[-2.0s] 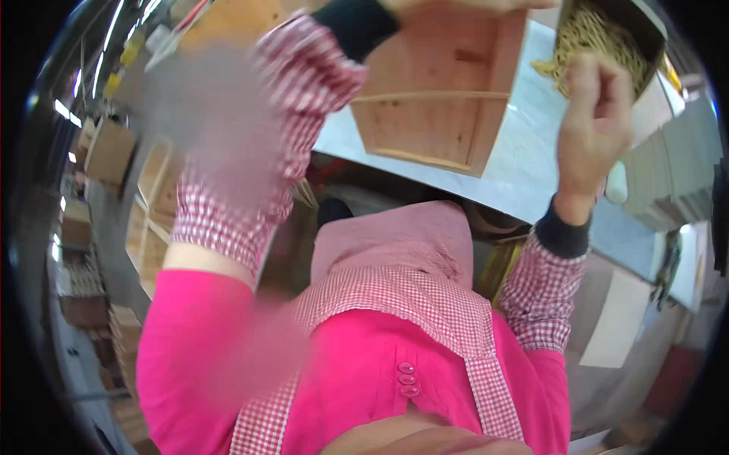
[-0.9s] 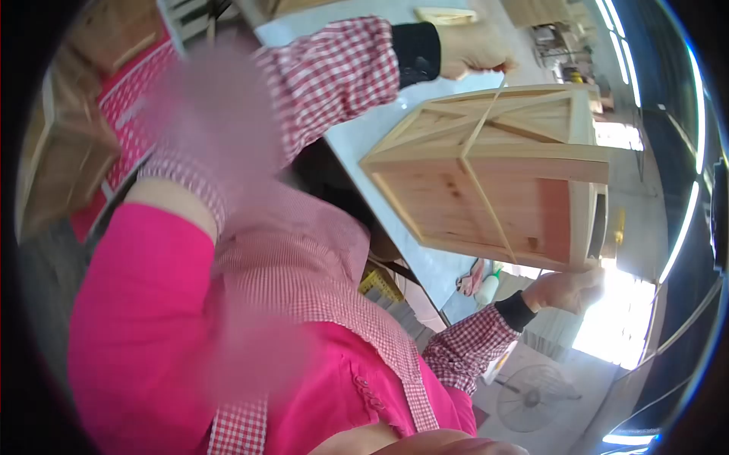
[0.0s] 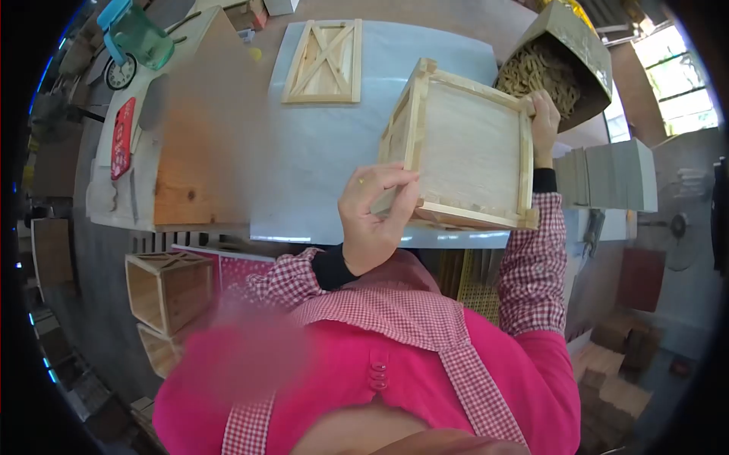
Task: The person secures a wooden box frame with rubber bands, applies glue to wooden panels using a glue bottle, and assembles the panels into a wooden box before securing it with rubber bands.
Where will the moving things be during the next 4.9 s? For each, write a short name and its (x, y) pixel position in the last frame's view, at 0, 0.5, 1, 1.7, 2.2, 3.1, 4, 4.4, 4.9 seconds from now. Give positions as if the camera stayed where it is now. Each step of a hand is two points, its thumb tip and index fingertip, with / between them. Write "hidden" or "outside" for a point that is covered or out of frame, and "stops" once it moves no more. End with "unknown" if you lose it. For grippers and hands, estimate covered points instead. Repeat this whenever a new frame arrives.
wooden box: (461, 154) (435, 152) (439, 153) (415, 160) (410, 167) (444, 151) (444, 151) (444, 151) (434, 159)
tan rubber band: hidden hidden hidden hidden (500, 118) (525, 176) (469, 191) (440, 215) (527, 158)
left hand: (401, 182)/(408, 173) (399, 63)/(409, 66) (428, 55)/(436, 72) (372, 61)/(386, 74) (339, 68)/(357, 79) (527, 197)/(547, 156) (402, 224)/(393, 203) (365, 201)/(365, 190) (471, 219)/(479, 180)
right hand: (534, 98)/(532, 109) (531, 94)/(528, 107) (532, 95)/(528, 109) (523, 92)/(517, 96) (496, 129)/(496, 133) (556, 199)/(560, 191) (539, 221)/(558, 213) (511, 221)/(528, 222) (517, 210)/(532, 207)

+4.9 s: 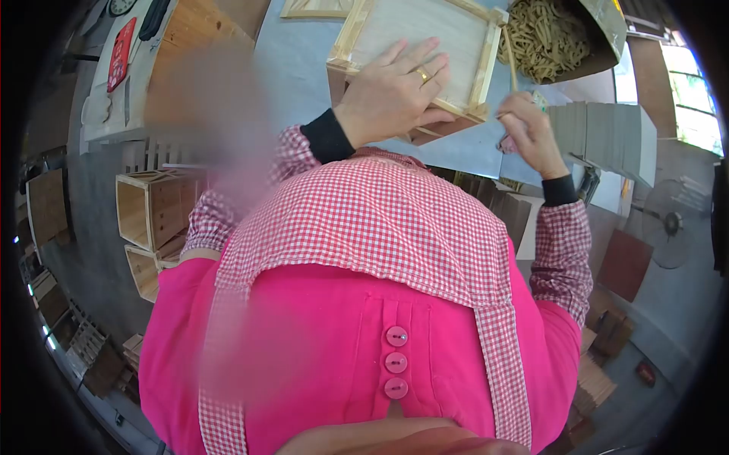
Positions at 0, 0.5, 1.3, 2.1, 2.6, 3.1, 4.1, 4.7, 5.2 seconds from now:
wooden box: (416, 63) (415, 56) (419, 51) (421, 56) (410, 47) (407, 72) (410, 62) outside (410, 11)
tan rubber band: (510, 71) (473, 85) (429, 88) (429, 88) (429, 88) (429, 88) (429, 88) hidden hidden
left hand: (442, 112)/(450, 72) (444, 107)/(445, 65) outside (369, 4)/(370, 7) outside (362, 31)/(366, 37) (318, 50)/(338, 57) outside (300, 15)/(330, 9)
right hand: (496, 118)/(513, 119) (434, 114)/(442, 112) (493, 107)/(473, 89) (492, 33)/(482, 30) (534, 77)/(516, 84) (503, 62)/(495, 56) (485, 76)/(478, 70) (523, 20)/(495, 4) (511, 76)/(474, 58)

